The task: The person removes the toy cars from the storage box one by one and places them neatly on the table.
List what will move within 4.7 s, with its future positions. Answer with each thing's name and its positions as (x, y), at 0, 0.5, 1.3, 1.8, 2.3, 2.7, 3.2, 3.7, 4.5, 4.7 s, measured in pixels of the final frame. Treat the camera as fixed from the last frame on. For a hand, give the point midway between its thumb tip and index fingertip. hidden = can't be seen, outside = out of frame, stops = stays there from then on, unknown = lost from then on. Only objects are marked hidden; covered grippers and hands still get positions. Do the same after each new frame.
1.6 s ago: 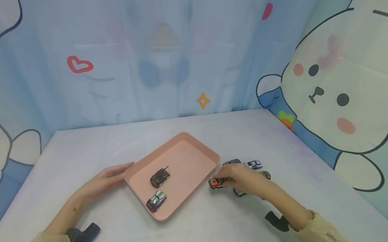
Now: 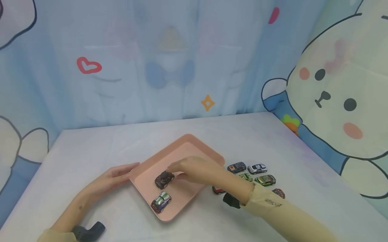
dark toy tank: (164, 179) (162, 181) (165, 176) (200, 172) (227, 198) (228, 200) stops
right hand: (185, 174) (176, 176) (176, 170) (212, 166) (237, 193) (238, 196) (238, 197) (191, 189) (171, 202) (171, 200)

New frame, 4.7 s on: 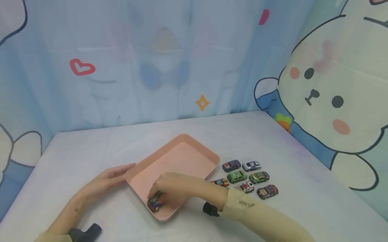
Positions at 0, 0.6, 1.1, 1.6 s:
silver, green and blue toy car: (156, 202) (192, 183) (229, 201) (231, 216)
right hand: (167, 200) (200, 182) (236, 199) (240, 213)

